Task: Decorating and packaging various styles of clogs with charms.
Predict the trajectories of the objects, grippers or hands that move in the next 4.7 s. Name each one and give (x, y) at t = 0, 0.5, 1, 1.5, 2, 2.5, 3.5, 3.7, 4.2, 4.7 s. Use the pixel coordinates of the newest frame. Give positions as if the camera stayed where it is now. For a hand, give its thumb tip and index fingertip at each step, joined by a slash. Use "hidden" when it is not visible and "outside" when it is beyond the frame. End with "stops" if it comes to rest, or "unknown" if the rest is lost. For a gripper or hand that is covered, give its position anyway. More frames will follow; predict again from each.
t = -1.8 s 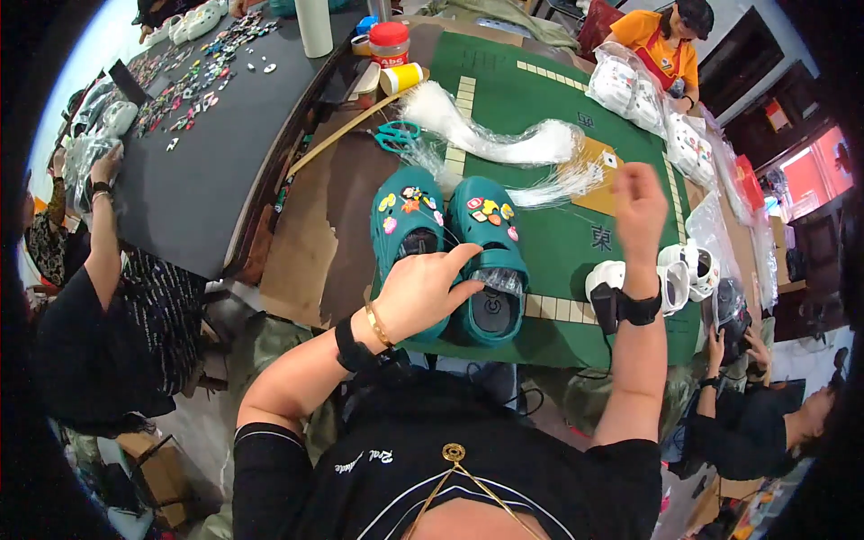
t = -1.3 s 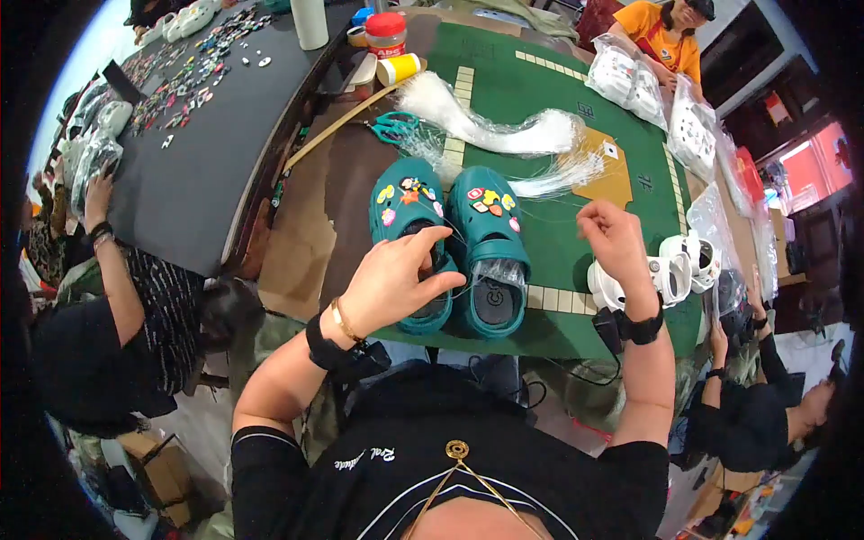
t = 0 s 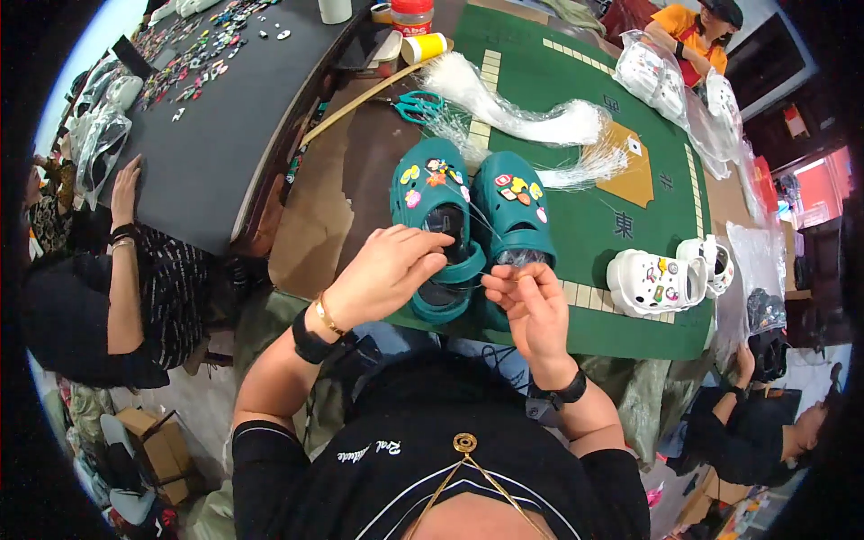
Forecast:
thin clear plastic tie: (466, 283) (476, 279) (477, 273) (492, 278) (495, 274) (491, 275) (493, 237) stops
left hand: (435, 258)/(447, 241) (456, 259)/(462, 258) (405, 217)/(414, 221) (482, 199)/(494, 200) (515, 213)/(527, 203) (519, 201)/(516, 202) (485, 214)/(500, 188) (485, 216)/(500, 187) (485, 217)/(502, 193) (481, 212)/(498, 204)
right hand: (527, 276)/(519, 273) (523, 275)/(516, 271) (595, 287)/(583, 290) (527, 340)/(519, 350) (533, 299)/(523, 305) (550, 277)/(544, 282) (514, 216)/(508, 210) stops

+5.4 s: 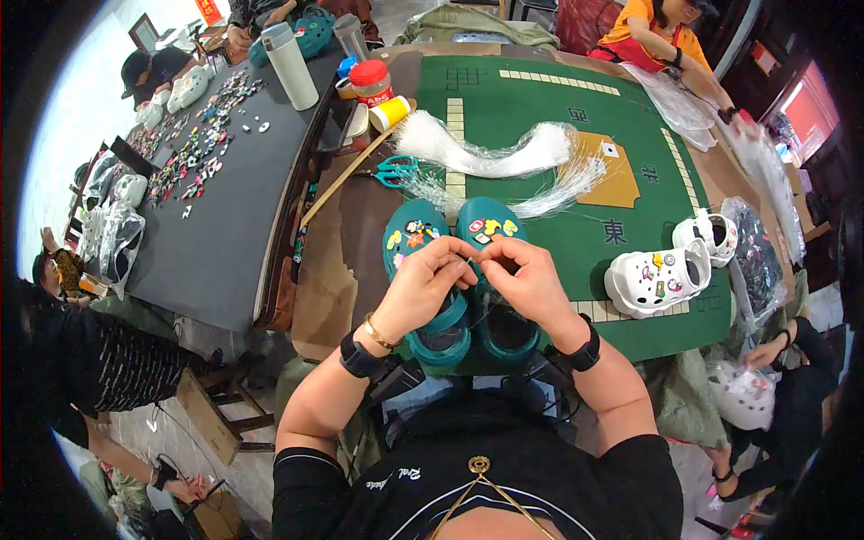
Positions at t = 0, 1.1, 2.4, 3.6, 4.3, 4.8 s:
left hand: (464, 263)/(474, 254) (465, 268)/(466, 247) (469, 276)/(466, 265) (470, 276)/(465, 272) (483, 282)/(483, 274) (474, 287)/(474, 276)
right hand: (485, 263)/(484, 260) (483, 266)/(484, 265) (484, 276)/(488, 271) (482, 277)/(486, 272) (491, 273)/(499, 273) (518, 261)/(518, 262)

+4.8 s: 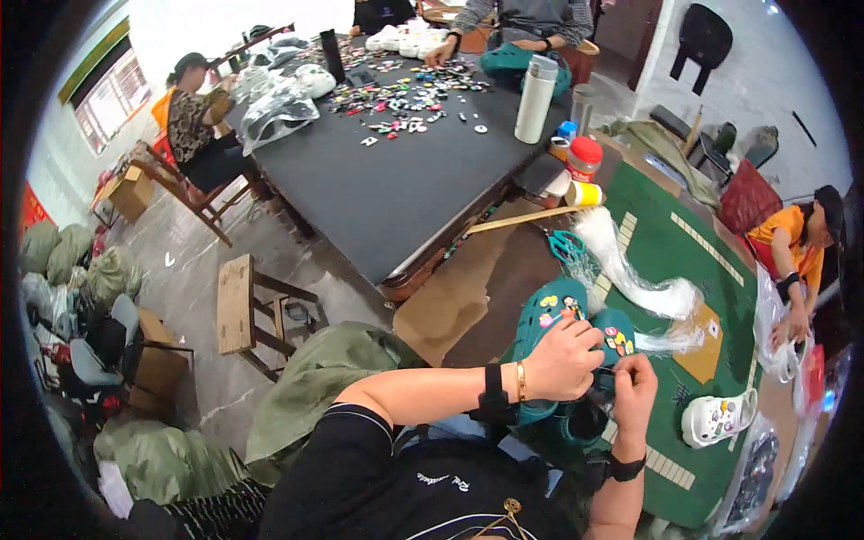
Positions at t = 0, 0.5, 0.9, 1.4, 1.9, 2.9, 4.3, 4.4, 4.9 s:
pair of teal clogs with charms: (578, 354) (578, 354) (588, 348) (578, 350) (561, 345) (724, 437) (712, 434) stops
green woven sack: (324, 371) (324, 371) (324, 371) (324, 371) (341, 398) (351, 389) (346, 390) (344, 386) (362, 374)
left hand: (585, 371)/(592, 363) (509, 315)/(515, 299) (480, 339)/(487, 326) (486, 367)/(492, 359) (309, 420)/(306, 419) (310, 375)/(307, 361) (341, 421)/(349, 423) (333, 390)/(343, 392) (406, 422)/(404, 423)
right hand: (621, 371)/(621, 372) (600, 420)/(602, 420) (547, 380)/(570, 379) (565, 369)/(578, 369) (583, 365)/(594, 366) (731, 459)/(735, 458) (714, 463)/(719, 458) (713, 463)/(718, 456) (715, 451)/(720, 444)

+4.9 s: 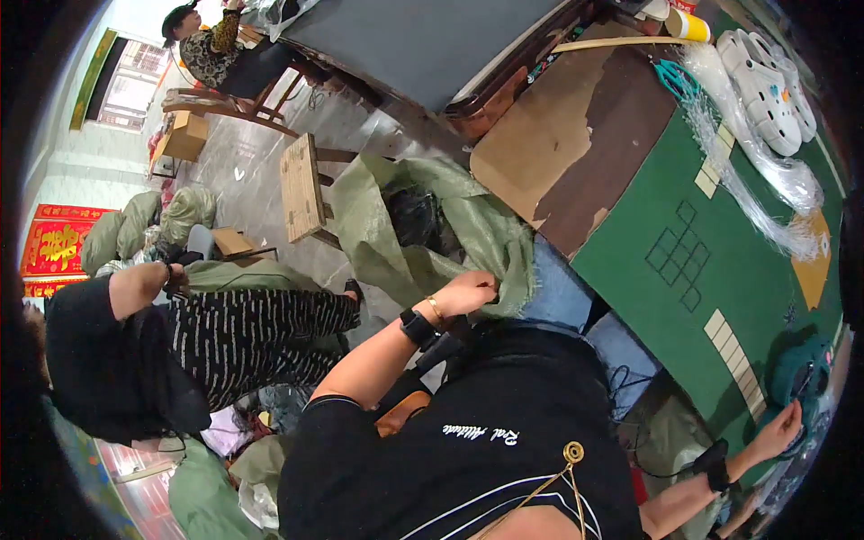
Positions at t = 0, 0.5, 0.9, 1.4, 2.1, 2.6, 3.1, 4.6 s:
pair of teal clogs with charms: (802, 381) (799, 391) (803, 389) (800, 402) stops
green woven sack: (432, 236) (452, 252) stops
pair of black slides: (416, 219) (423, 223) (426, 233) (410, 201) (671, 236) (671, 240) (658, 228) (620, 211)
clear plastic bag: (416, 219) (423, 223) (427, 231) (415, 183) (674, 231) (676, 232) (662, 220) (617, 196)
left hand: (491, 293)/(490, 294) (431, 219)/(414, 200) (425, 257)/(400, 234) (379, 265)/(375, 238) (587, 261)/(605, 201) (578, 235)/(594, 194) (565, 208)/(570, 178) (499, 130)/(511, 145)
right hand: (793, 407)/(798, 401) (785, 402)/(791, 397) (781, 400)/(784, 396) (773, 298)/(776, 293) (737, 306)/(742, 296) (726, 312)/(730, 296) (674, 289)/(695, 256) (663, 256)/(670, 248)

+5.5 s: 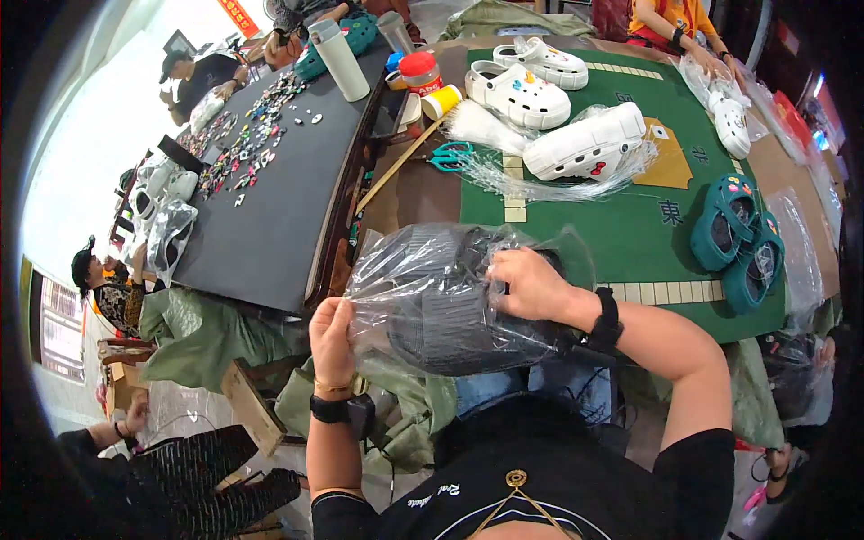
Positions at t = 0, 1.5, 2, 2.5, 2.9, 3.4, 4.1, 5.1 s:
pair of black slides: (459, 300) (461, 251) (466, 240) (453, 230) (411, 237) (403, 243) stops
clear plastic bag: (425, 294) (221, 261) (493, 193) (794, 201) (804, 231) stops
white clog with red bow charm: (585, 143) (585, 143) (585, 143) (585, 143) (585, 143) (574, 138) (570, 245) (587, 240)
white clog with charms: (730, 124) (730, 124) (730, 124) (730, 124) (730, 124) (730, 124) (730, 124) (655, 102)
left hand: (343, 299)/(351, 303) (151, 378)/(165, 384) (459, 350)/(450, 317) (503, 288)/(502, 254) (442, 299)/(441, 269) (442, 315)/(441, 290) (520, 261)/(487, 223) (604, 268)/(565, 214)
right hand: (495, 298)/(496, 288) (470, 225)/(480, 217) (520, 245)/(510, 195) (798, 223)/(813, 220) (681, 180)/(688, 160) (593, 149)/(597, 153) (591, 275)/(576, 271) (643, 90)/(673, 89)

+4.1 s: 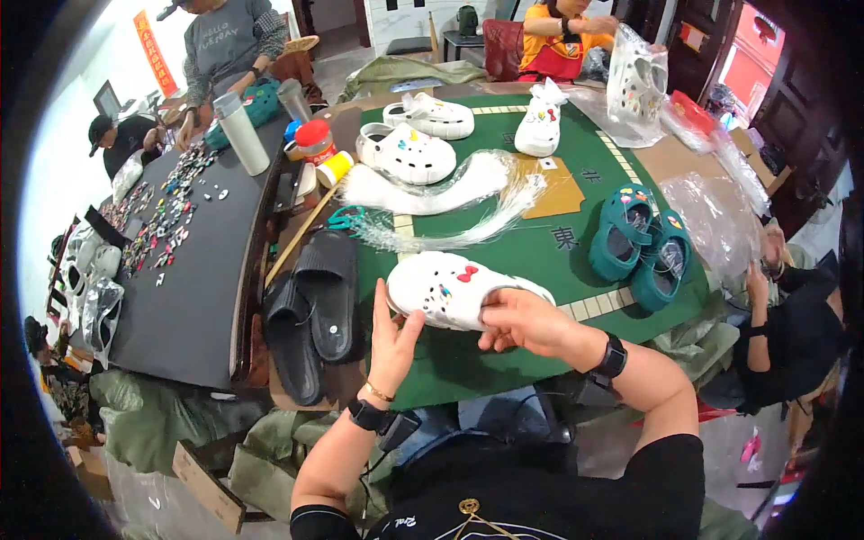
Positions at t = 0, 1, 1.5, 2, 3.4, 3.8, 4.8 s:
white clog with red bow charm: (462, 292) (475, 280) (471, 281) (496, 309) (494, 298) (480, 295) (480, 295)
white clog with charms: (540, 124) (545, 136) (563, 120) (560, 108) (399, 325) (392, 316) (389, 355)
crumpled translucent plastic wrap: (547, 94) (546, 97) (543, 85) (538, 70) (385, 354) (380, 360) (375, 374)
left hand: (418, 314)/(383, 283) (501, 305)/(455, 263) (499, 297)/(451, 262) (510, 319)/(482, 269) (421, 396)/(400, 370) (393, 396)/(379, 371) (108, 298)/(102, 291)
right hand: (483, 316)/(472, 314) (530, 126)/(561, 119) (556, 130)/(563, 134) (588, 129)/(577, 130) (518, 301)/(527, 252) (408, 366)/(396, 349) (439, 306)/(435, 297)

